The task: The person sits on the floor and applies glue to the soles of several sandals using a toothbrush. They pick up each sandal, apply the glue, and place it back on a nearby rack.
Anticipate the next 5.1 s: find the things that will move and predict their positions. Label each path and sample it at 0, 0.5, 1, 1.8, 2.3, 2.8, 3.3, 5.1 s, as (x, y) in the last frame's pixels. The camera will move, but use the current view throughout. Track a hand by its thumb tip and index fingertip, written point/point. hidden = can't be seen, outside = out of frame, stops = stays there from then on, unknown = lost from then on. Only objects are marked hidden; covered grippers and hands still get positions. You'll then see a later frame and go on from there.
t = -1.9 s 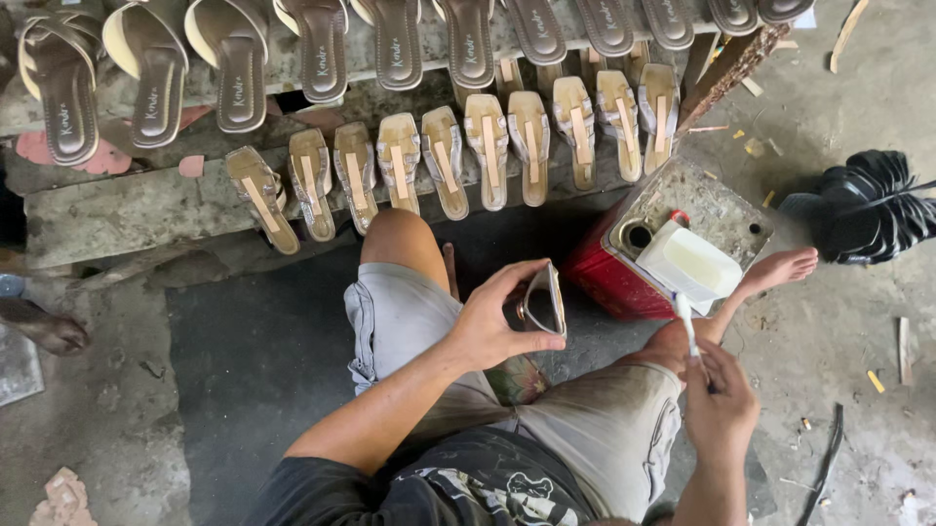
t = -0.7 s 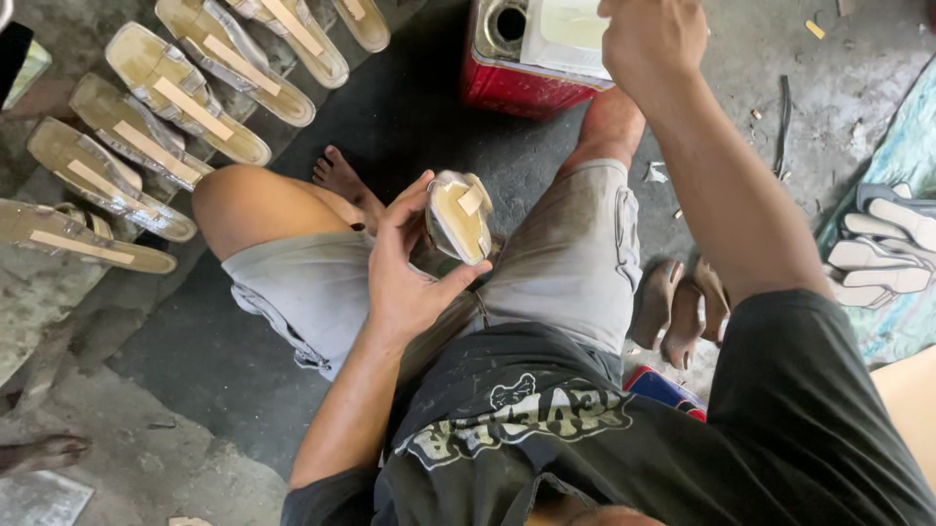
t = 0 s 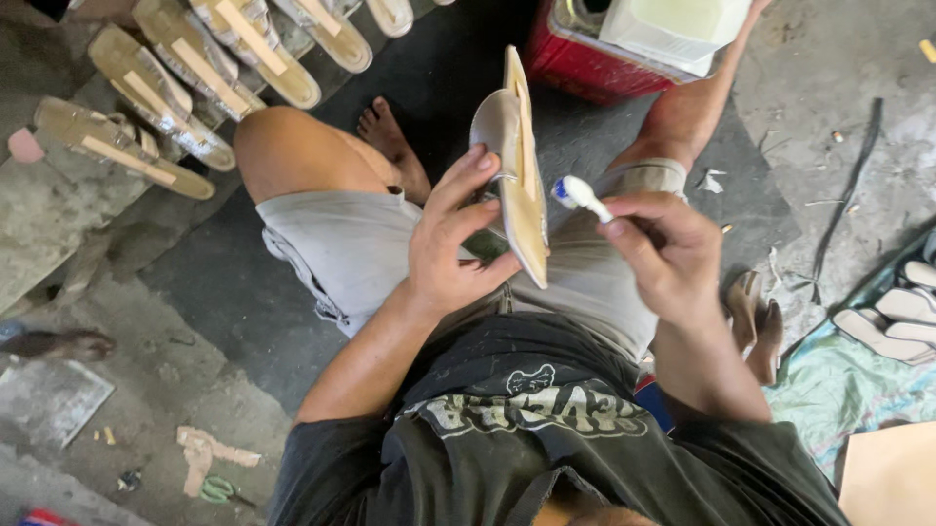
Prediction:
white and blue toothbrush: (608, 218) (590, 220) (590, 233) (582, 263) (583, 254) (594, 239) (597, 244) hidden
wide-band slide sandal: (518, 168) (516, 173) (528, 180) (541, 218) (538, 220) (549, 260) (553, 278) (510, 237)
left hand: (531, 247)/(493, 200) (534, 256)/(507, 215) (540, 274)/(513, 240) (535, 291)/(501, 209) (537, 301)/(498, 190) (539, 318)/(515, 192) (531, 323)/(522, 197) (481, 225)/(469, 165)
right hand: (615, 222)/(613, 207) (595, 221)/(599, 213) (589, 236)/(591, 228) (584, 258)/(590, 252) (586, 248)/(591, 241) (598, 232)/(608, 228) (599, 234)/(606, 232) unknown

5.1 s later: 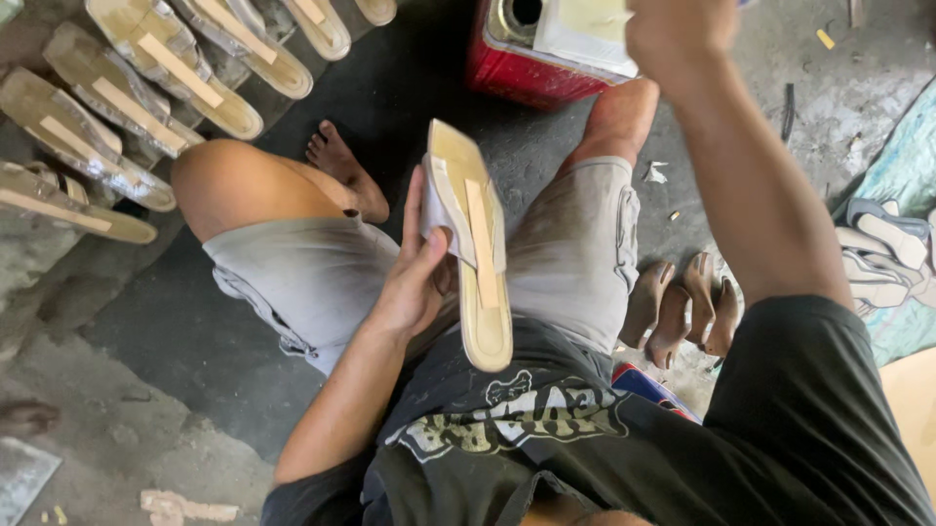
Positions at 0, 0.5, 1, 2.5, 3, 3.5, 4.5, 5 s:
white and blue toothbrush: hidden (581, 195) (538, 235) (552, 240) (551, 252) (550, 260) (697, 221) (643, 36)
wide-band slide sandal: (471, 241) (470, 211) (474, 216) (486, 229) (448, 205) (447, 201) (517, 188) (458, 171)
left hand: (440, 233)/(422, 172) (441, 229)/(412, 146) (457, 239)/(410, 153) (472, 254)/(428, 165) (455, 232)/(369, 162) (449, 226)/(364, 160) (495, 246)/(466, 177) (483, 235)/(432, 162)

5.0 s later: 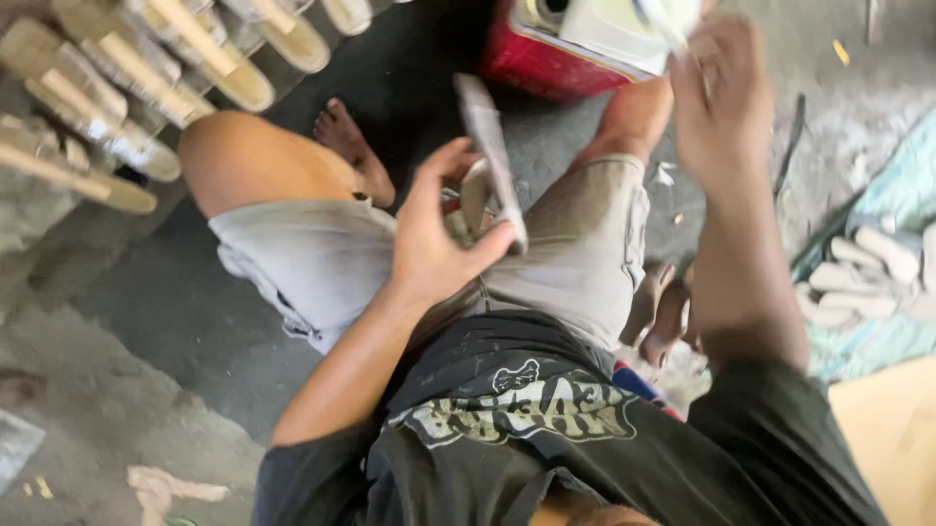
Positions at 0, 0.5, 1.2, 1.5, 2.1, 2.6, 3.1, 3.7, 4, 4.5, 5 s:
white and blue toothbrush: (680, 41) (624, 122) (540, 243) (536, 262) (555, 261) (575, 222) (581, 233) (579, 241) (576, 230) (535, 288) (568, 215)
wide-band slide sandal: (490, 164) (458, 189) (484, 183) (477, 180) (502, 190) (525, 235) (537, 245) (533, 224) (536, 221) (514, 202) (521, 219)
left hand: (509, 230)/(465, 153) (497, 227)/(460, 169) (502, 234)/(468, 234) (495, 223)/(461, 228) (511, 239)/(481, 182) (529, 309)/(520, 205) (526, 325)/(510, 197) (498, 287)/(503, 184) (487, 267)/(508, 187) (449, 221)/(464, 156) (452, 212)/(498, 176)

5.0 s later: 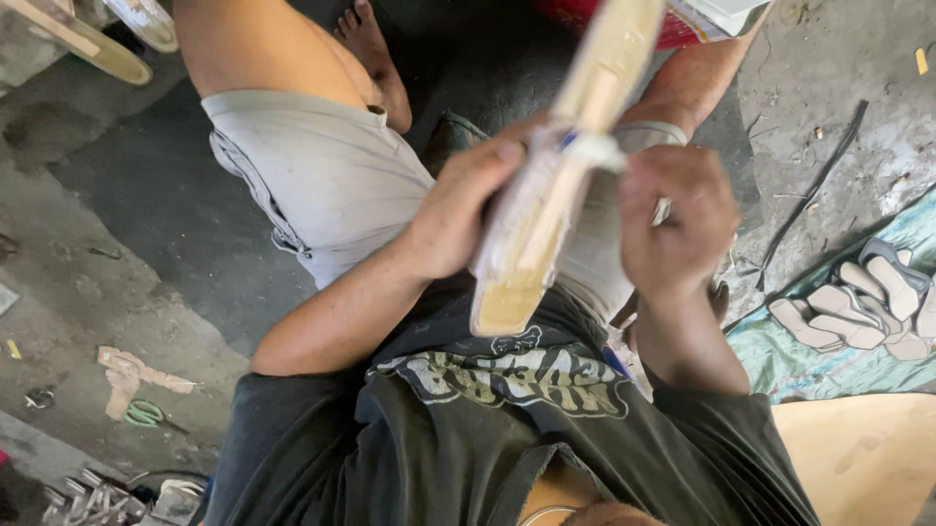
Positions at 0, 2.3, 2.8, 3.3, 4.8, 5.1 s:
white and blue toothbrush: (626, 167) (613, 22) (649, 55) (566, 92) hidden outside
wide-band slide sandal: (556, 168) hidden (35, 39) stops
multi-strap sandal: hidden hidden hidden hidden (561, 67) (587, 18)
right hand: (625, 182)/(634, 179) (570, 26)/(584, 3) (613, 53)/(619, 61) (529, 112)/(544, 102) outside (824, 10)/outside

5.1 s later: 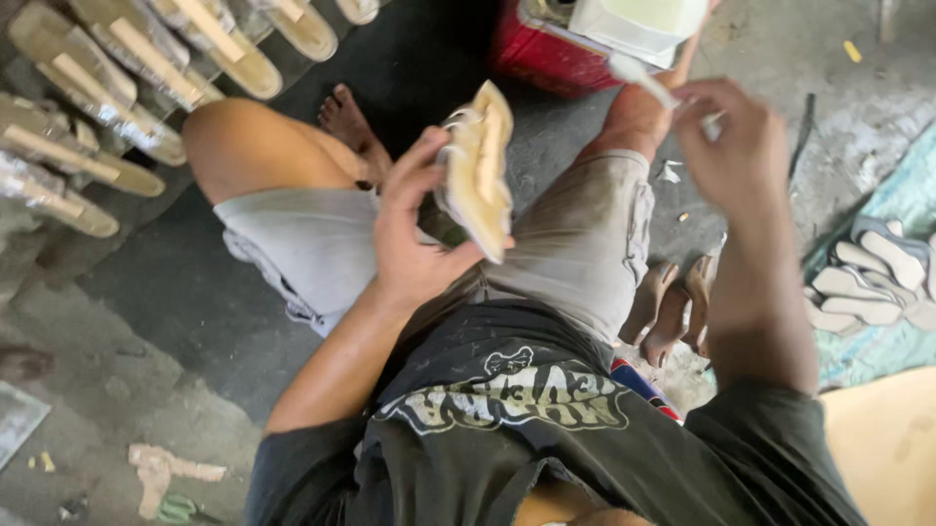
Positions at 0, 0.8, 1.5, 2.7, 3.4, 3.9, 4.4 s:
white and blue toothbrush: (673, 102) (555, 222) (568, 242) (573, 241) (571, 216) (576, 248) (573, 247)
multi-strap sandal: (477, 172) (494, 172) (509, 198) (518, 237) (509, 274) (499, 278) (495, 274)
left hand: (502, 240)/(443, 172) (514, 259)/(480, 224) (517, 279)/(486, 225) (522, 309)/(493, 185) (472, 267)/(495, 182) (455, 247)/(482, 171) (460, 245)/(483, 168)
right hand: (684, 114)/(680, 100) (559, 229)/(562, 216) (565, 242)/(574, 231) (568, 240)/(582, 229) (569, 213)/(582, 206) (574, 236)/(583, 231) (576, 238)/(581, 233)

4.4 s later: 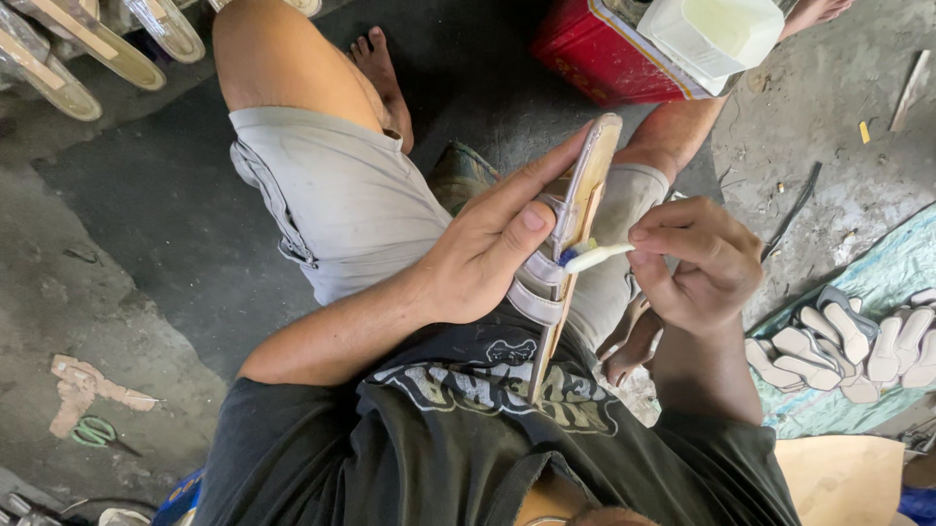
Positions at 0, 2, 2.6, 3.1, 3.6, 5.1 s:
white and blue toothbrush: (632, 247) hidden (610, 206) (617, 231) (618, 219) (629, 282)
multi-strap sandal: (567, 256) (524, 220) (566, 241) (562, 240) (567, 247) (545, 189)
left hand: (547, 216)/(576, 141) (499, 169)/(501, 114) (551, 213)/(546, 128) (546, 206)/(536, 121) (550, 218)/(544, 132) (552, 245)/(494, 97)
right hand: (635, 238)/(646, 234) (787, 59)/(782, 59) (612, 211)/(618, 200) (621, 229)/(628, 221) (623, 218)/(631, 213) (631, 271)/(640, 265)

